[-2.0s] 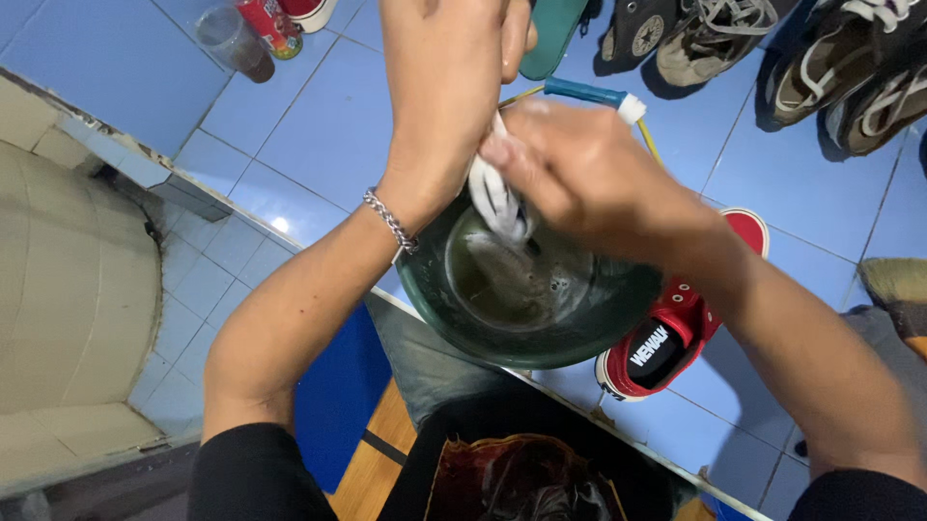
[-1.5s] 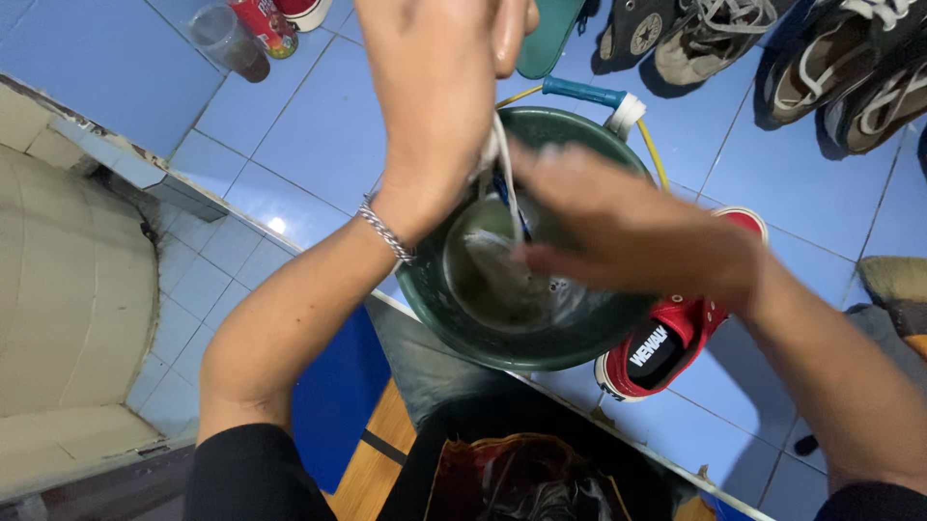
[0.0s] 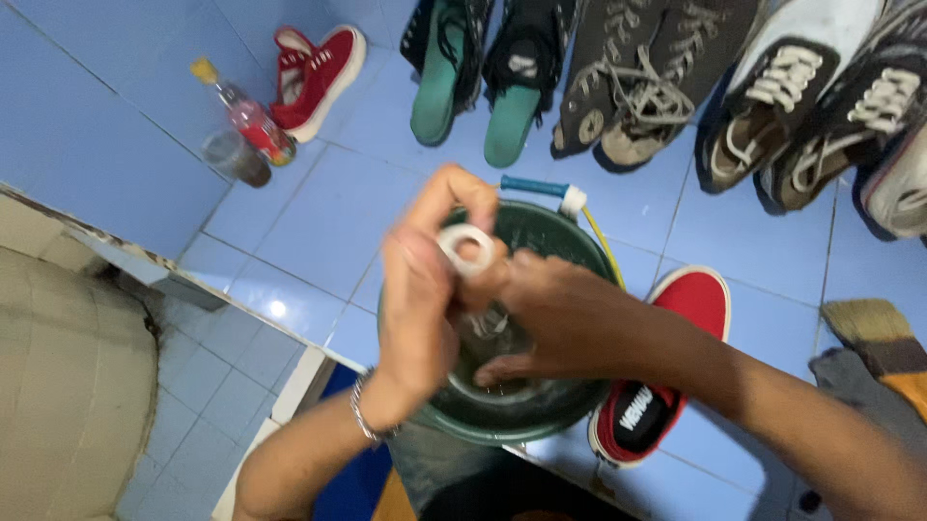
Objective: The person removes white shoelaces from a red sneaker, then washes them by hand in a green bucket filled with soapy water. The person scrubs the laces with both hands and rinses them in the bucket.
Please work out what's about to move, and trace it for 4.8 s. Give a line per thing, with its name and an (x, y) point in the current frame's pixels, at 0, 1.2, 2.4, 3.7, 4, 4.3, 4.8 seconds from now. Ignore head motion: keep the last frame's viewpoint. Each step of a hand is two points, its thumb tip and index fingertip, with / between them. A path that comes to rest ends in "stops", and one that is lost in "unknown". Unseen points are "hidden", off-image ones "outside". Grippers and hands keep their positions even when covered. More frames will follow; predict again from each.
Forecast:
white shoelace: (471, 253) (483, 290) (461, 257) (435, 242) (458, 262) (458, 260) (452, 246)
left hand: (418, 248)/(488, 249) (406, 114)/(426, 238) (319, 81)/(353, 167) (309, 60)/(308, 131) (349, 83)/(372, 172) (364, 84)/(384, 182) (353, 82)/(365, 172)
right hand: (495, 384)/(488, 328) (485, 343)/(469, 290) (502, 365)/(527, 360) (514, 375)/(538, 378) (493, 364)/(493, 347) (461, 262)/(469, 259) (489, 255)/(496, 288)

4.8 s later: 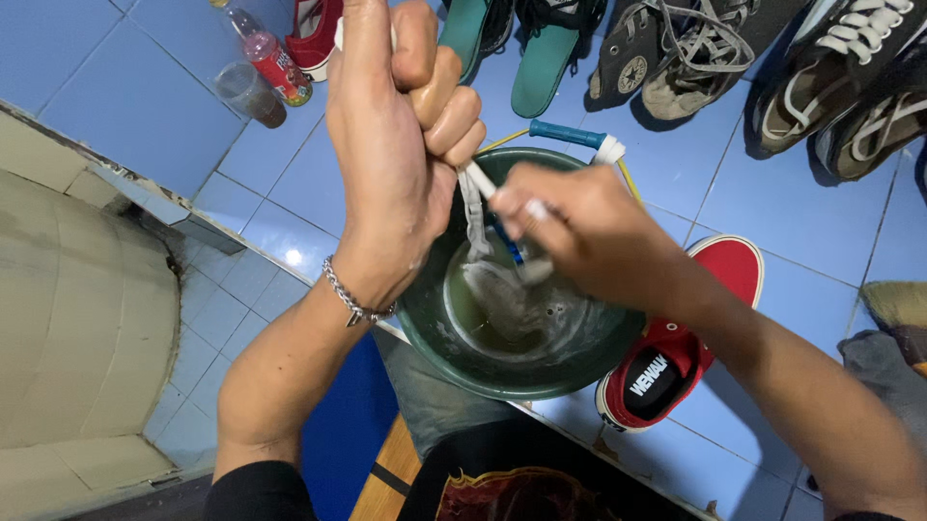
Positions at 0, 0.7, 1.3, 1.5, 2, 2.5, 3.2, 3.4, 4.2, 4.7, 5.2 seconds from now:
white shoelace: (477, 191) (474, 184) (477, 209) (477, 203) (472, 186) (398, 146) (478, 216) (484, 211) (464, 194) (492, 196) (425, 188)
left hand: outside/(386, 98) outside/(334, 82) outside/(375, 96) outside/(385, 102) (317, 4)/(338, 106) outside/(230, 62) (400, 5)/(402, 124) (392, 14)/(408, 128) outside/(357, 85) (379, 4)/(390, 134) (205, 2)/(255, 100)
right hand: (514, 206)/(519, 244) (545, 328)/(533, 320) (487, 197)/(505, 201) (474, 211)/(494, 191) (486, 231)/(527, 256) (551, 323)/(551, 333) (493, 202)/(522, 200) (494, 219)/(518, 219) (548, 317)/(554, 317) (482, 231)/(510, 267) (476, 283)/(473, 288)

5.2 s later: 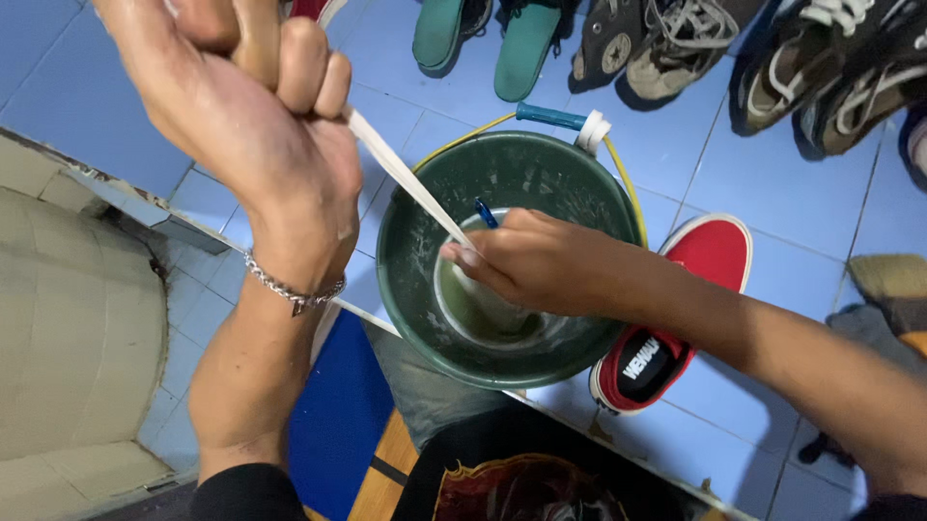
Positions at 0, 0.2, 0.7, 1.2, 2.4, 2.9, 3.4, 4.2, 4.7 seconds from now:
white shoelace: (406, 177) (387, 176) (411, 200) (529, 151) (548, 183) (498, 245) (576, 219) (509, 223) (609, 210)
left hand: outside/(215, 89) outside/(179, 84) (150, 39)/(242, 119) (381, 222)/(424, 232) (493, 270)/(480, 279) (531, 280)/(548, 197) (508, 308)/(483, 314) (538, 320)/(500, 150) (509, 303)/(510, 290)
right hand: (466, 273)/(463, 277) (478, 297)/(479, 288) (476, 297)/(528, 297) (622, 84)/(634, 162) (557, 48)/(614, 137) (473, 238)/(512, 237) (662, 21)/(760, 149) (475, 192)/(551, 222) (738, 35)/(781, 140)

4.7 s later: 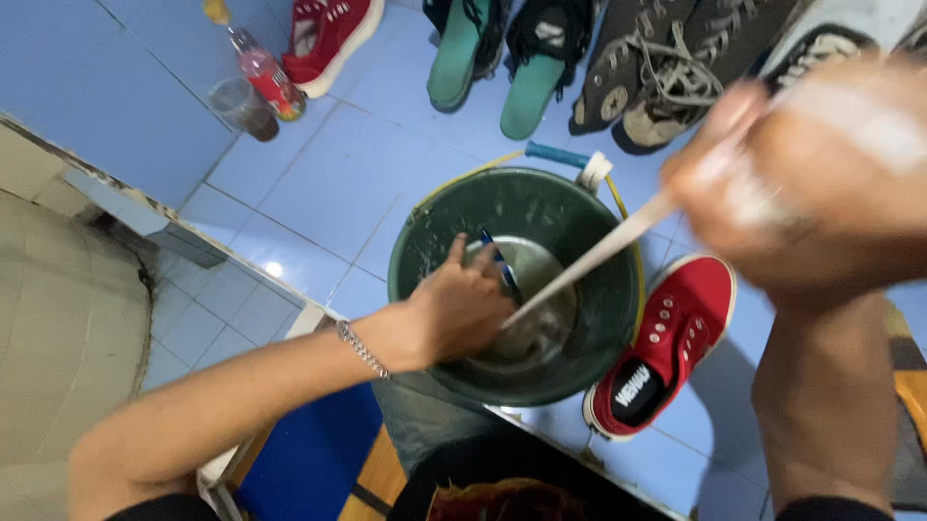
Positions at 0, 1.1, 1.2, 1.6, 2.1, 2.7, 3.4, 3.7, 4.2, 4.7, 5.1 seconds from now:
white shoelace: (608, 246) (563, 217) (536, 219) (501, 264) (574, 186) (509, 245) (544, 181) (496, 237) (503, 268) (534, 202) (519, 275)
left hand: (508, 329)/(509, 317) (487, 304)/(460, 312) (479, 312)/(466, 312) (519, 322)/(543, 249) (493, 302)/(468, 302) (489, 331)/(533, 136) (484, 284)/(469, 298) (490, 337)/(494, 219) (506, 291)/(498, 280) (485, 315)/(463, 291) (517, 287)/(559, 247)
right hand: (726, 103)/(764, 195) (646, 65)/(686, 162) (568, 64)/(673, 183) (473, 243)/(523, 257) (684, 56)/(673, 43) (467, 215)/(513, 220) (558, 56)/(608, 112) (484, 177)/(518, 196) (492, 214)/(530, 245) (541, 88)/(620, 145) (488, 248)/(560, 266)

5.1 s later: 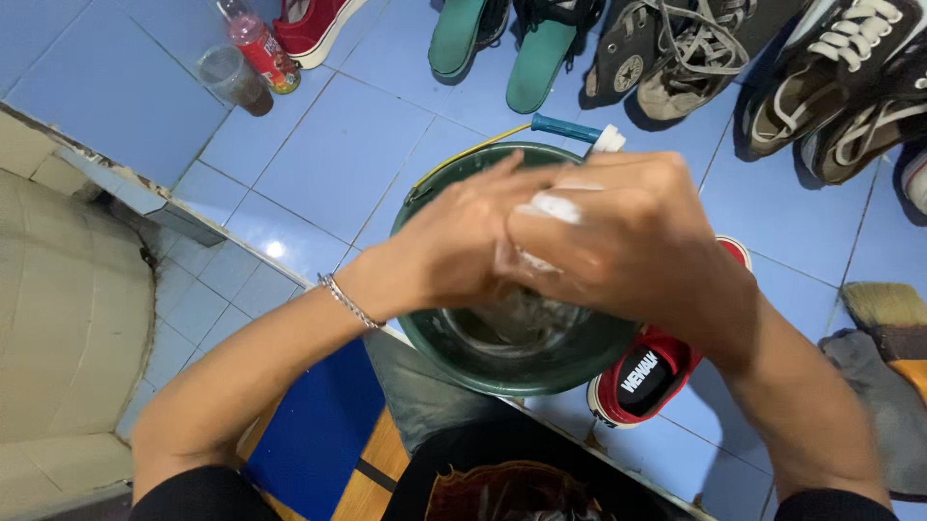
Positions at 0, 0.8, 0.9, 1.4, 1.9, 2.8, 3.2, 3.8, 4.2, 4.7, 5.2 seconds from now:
white shoelace: (524, 263) (575, 232) (554, 189) (507, 193) (474, 230) (432, 237) (448, 245) (469, 236) (457, 247) (467, 237) (433, 241)
left hand: (522, 275)/(567, 232) (513, 317)/(534, 219) (559, 284)/(551, 208) (421, 172)/(400, 242) (531, 210)/(438, 256) (416, 134)/(347, 226) (455, 164)/(378, 247) (513, 195)/(438, 262) (482, 170)/(395, 242) (521, 223)/(445, 269) (433, 138)/(343, 232)
right hand: (492, 235)/(569, 255) (530, 137)/(633, 193) (512, 159)/(589, 201) (603, 180)/(619, 220) (454, 338)/(443, 219) (502, 325)/(488, 304) (534, 318)/(539, 320) (487, 273)/(479, 262) (497, 330)/(513, 320) (472, 299)/(511, 291) (489, 331)/(505, 320)

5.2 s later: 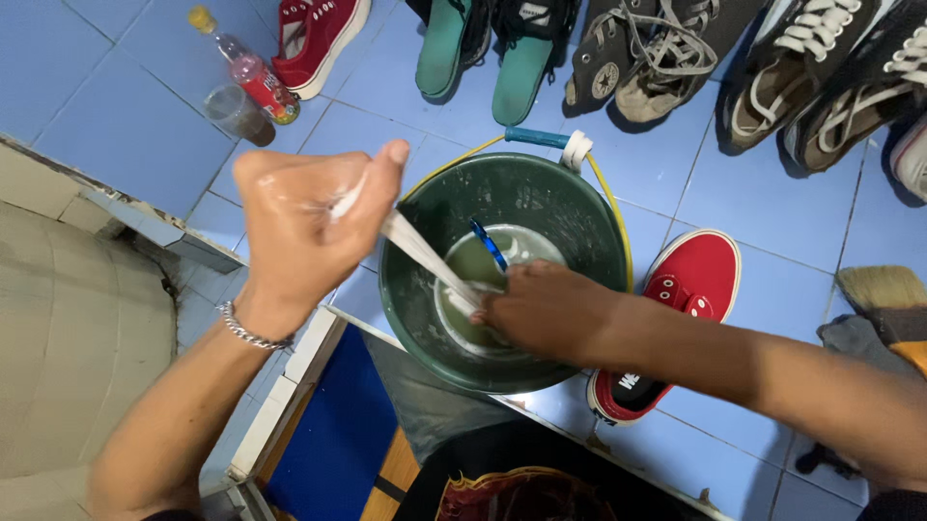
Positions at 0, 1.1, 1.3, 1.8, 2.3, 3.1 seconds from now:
white shoelace: (416, 246) (448, 235) (454, 239) (474, 251) (444, 231) (442, 242)
left hand: (395, 150)/(319, 239) (500, 188)/(418, 238) (476, 170)/(389, 231) (503, 194)/(424, 240) (454, 153)/(391, 230) (469, 149)/(374, 215)
right hand: (482, 332)/(498, 321) (468, 263)/(475, 271) (491, 290)/(489, 288) (488, 301)/(535, 252) (488, 298)/(475, 285) (492, 324)/(477, 236)

